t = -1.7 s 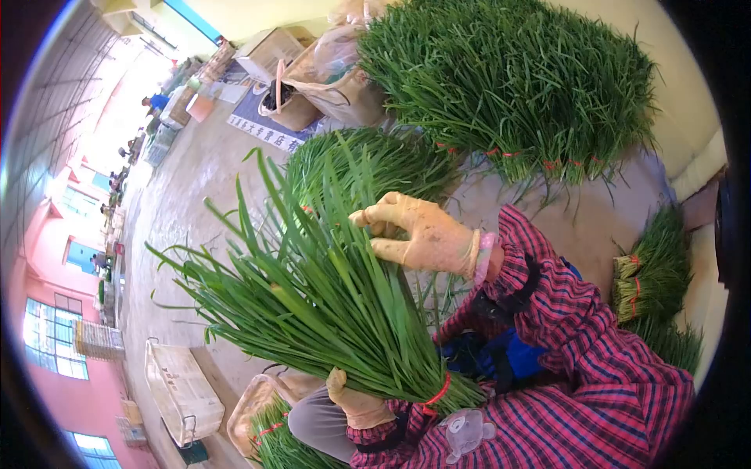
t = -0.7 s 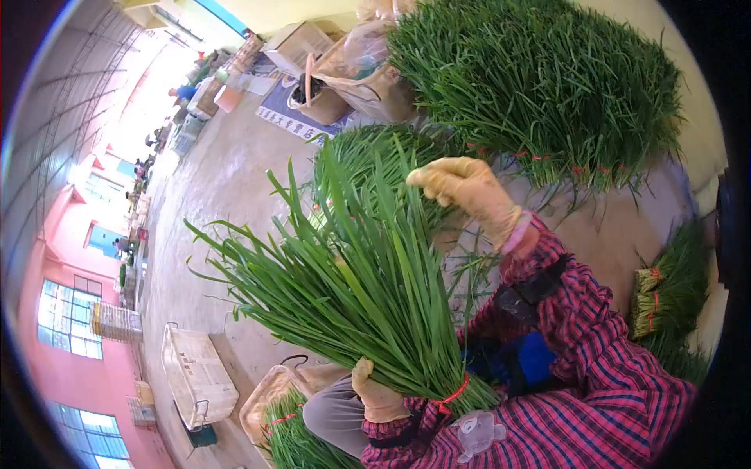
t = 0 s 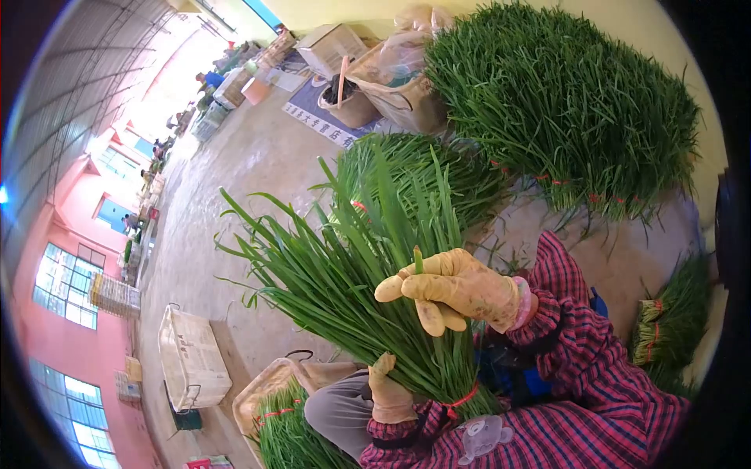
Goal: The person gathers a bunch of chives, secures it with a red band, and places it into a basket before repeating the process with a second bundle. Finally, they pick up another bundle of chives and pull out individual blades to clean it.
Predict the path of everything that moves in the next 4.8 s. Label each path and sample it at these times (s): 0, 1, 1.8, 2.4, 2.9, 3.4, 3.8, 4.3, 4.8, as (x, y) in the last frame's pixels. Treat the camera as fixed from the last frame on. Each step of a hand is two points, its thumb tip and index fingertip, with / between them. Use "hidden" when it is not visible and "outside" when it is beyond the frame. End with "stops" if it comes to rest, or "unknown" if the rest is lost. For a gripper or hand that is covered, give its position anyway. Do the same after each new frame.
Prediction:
chive bundle with red band: (381, 305) (371, 276) (342, 316) (315, 288) (388, 291) (384, 356) (368, 341) (392, 354) (370, 390)
left hand: (387, 357)/(394, 325) (356, 300)/(342, 271) (282, 286)/(278, 270) (223, 255)/(239, 240) (338, 333)/(292, 299) (413, 385)/(395, 354) (350, 419)/(333, 382) (348, 395)/(320, 360) (296, 422)/(288, 366)
right hand: (406, 281)/(382, 293) (398, 326)/(381, 290) (423, 295)/(407, 266) (410, 345)/(399, 282) (411, 311)/(399, 330) (404, 333)/(394, 362) (393, 357)/(367, 381) (390, 382)/(374, 417) (387, 365)/(372, 351)

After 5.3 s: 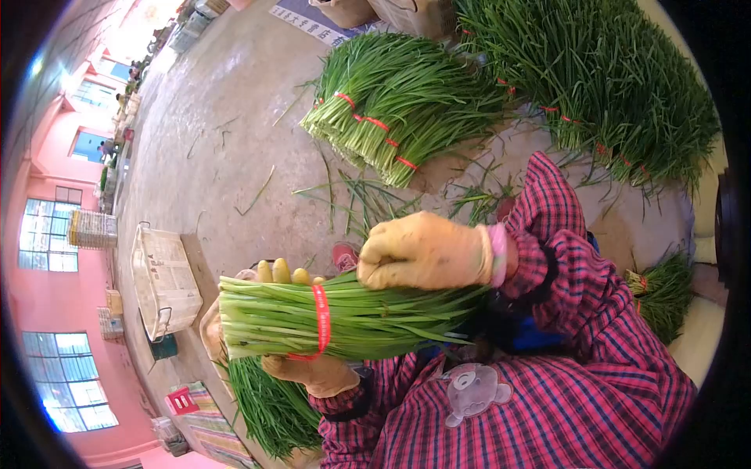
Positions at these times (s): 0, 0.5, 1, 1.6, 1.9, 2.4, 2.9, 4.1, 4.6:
chive bundle with red band: (358, 317) (339, 309) (284, 306) (279, 330) (265, 353) (226, 429) (277, 455) (272, 416) (260, 399)
left hand: (246, 354)/(255, 275) (245, 340)/(243, 277) (245, 322)/(233, 285) (295, 328)/(275, 299) (251, 390)/(226, 365) (333, 426)/(327, 430) (342, 424)/(350, 432) (329, 428)/(340, 432) (334, 432)/(337, 432)
right hand: (375, 278)/(372, 272) (375, 305)/(362, 291) (397, 295)/(357, 212) (348, 344)/(290, 274) (307, 340)/(256, 282) (217, 407)/(199, 420) (311, 422)/(294, 436) (303, 398)/(279, 401) (248, 343)/(235, 326)

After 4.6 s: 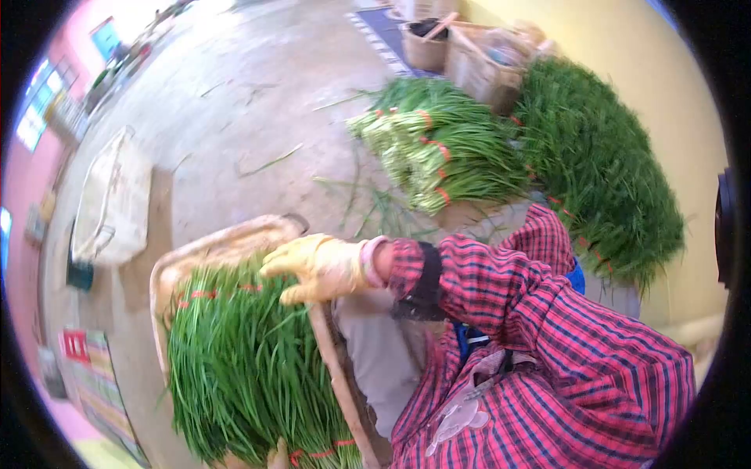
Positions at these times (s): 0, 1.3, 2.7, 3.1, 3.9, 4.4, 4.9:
chive bundle with red band: hidden (432, 120) (432, 120) (432, 110) (408, 236) (412, 184) (434, 204)
left hand: (294, 439)/(290, 441) (461, 335)/(451, 299) (342, 280)/(337, 282) (344, 277)/(326, 277) (437, 244)/(451, 228) (498, 275)/(473, 238) (500, 266)/(481, 235)
right hand: (294, 303)/(272, 278) (479, 283)/(468, 280) (414, 130)/(396, 111) (436, 108)/(435, 86) (541, 328)/(538, 318) (530, 239)/(523, 191) (541, 253)/(531, 217)

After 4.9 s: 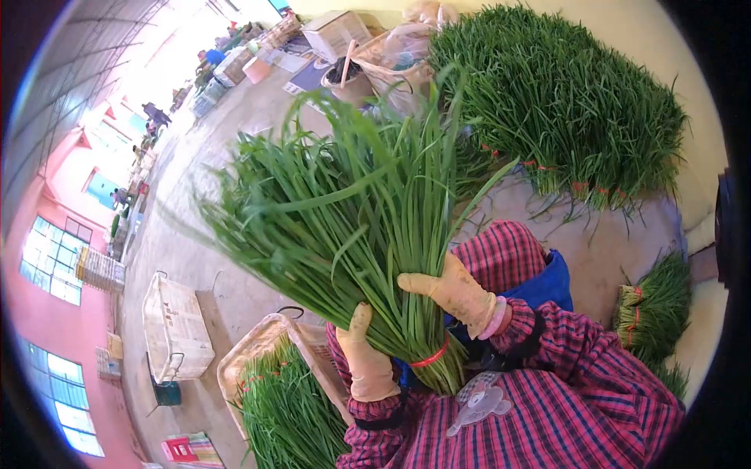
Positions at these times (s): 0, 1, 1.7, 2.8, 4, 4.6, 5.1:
chive bundle with red band: (370, 252) (372, 264) (376, 264) (285, 333) (343, 290) (391, 235) (349, 254)
left hand: (368, 306)/(357, 284) (376, 297)/(369, 282) (369, 297)/(364, 284) (267, 359)/(273, 332) (317, 333)/(317, 312) (328, 310)/(342, 289) (337, 292)/(349, 276)
right hand: (399, 282)/(395, 248) (364, 252)/(367, 234) (373, 197)/(374, 203) (391, 251)/(390, 250) (360, 267)/(364, 239) (422, 259)/(397, 252) (397, 299)/(381, 271)

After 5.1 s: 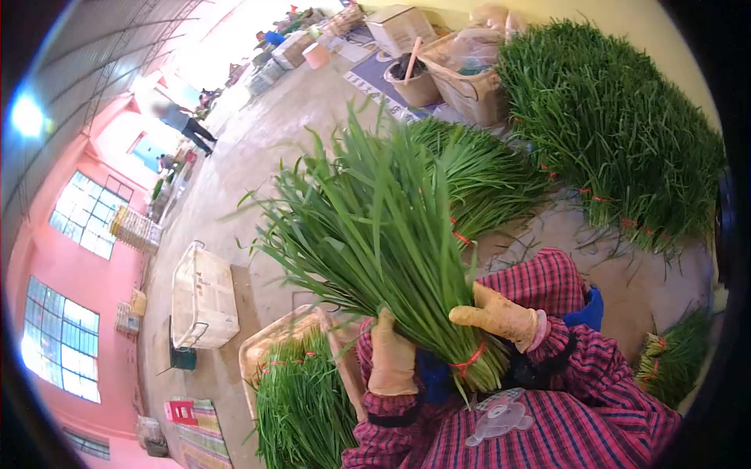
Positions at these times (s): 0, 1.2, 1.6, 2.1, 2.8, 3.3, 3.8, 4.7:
chive bundle with red band: (399, 258) (417, 277) (413, 274) (401, 277) (400, 277) (408, 280) (421, 275) (435, 277)
left hand: (386, 301)/(399, 285) (408, 316)/(407, 297) (408, 314)/(409, 297) (409, 312)/(409, 294) (412, 314)/(405, 292) (416, 316)/(406, 294) (406, 314)/(404, 295) (408, 309)/(399, 292)
right hand: (447, 319)/(434, 286) (453, 279)/(458, 249) (460, 276)/(463, 250) (423, 271)/(414, 247) (406, 278)/(402, 261) (402, 263)/(404, 257) (516, 189)/(503, 194) (470, 285)/(470, 254)

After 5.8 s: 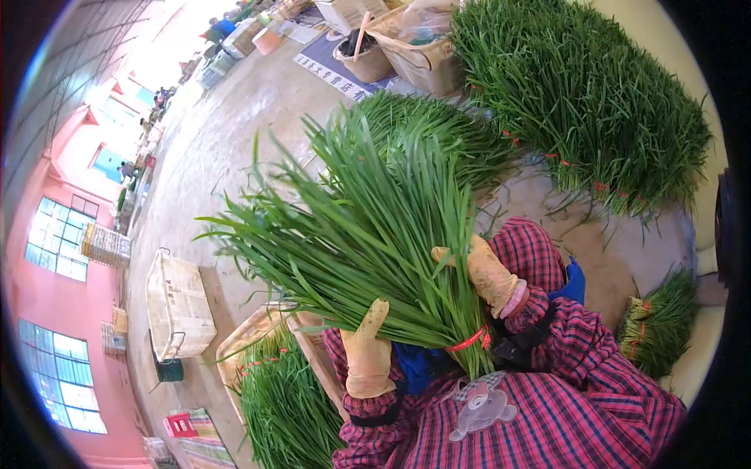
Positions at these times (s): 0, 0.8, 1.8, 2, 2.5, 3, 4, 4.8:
chive bundle with red band: (397, 258) (388, 255) (404, 230) (414, 228) (383, 237) (385, 245) (386, 254) (380, 251)
left hand: (382, 305)/(359, 285) (360, 296)/(354, 280) (357, 282)/(338, 243) (346, 329)/(343, 294) (387, 281)/(382, 264) (377, 293)/(370, 274) (370, 288)/(366, 276) (362, 287)/(363, 273)
right hand: (434, 252)/(433, 231) (429, 274)/(428, 243) (440, 274)/(431, 234) (454, 264)/(433, 239) (412, 292)/(415, 231) (438, 254)/(434, 238) (439, 249)/(430, 233) (385, 292)/(391, 271)

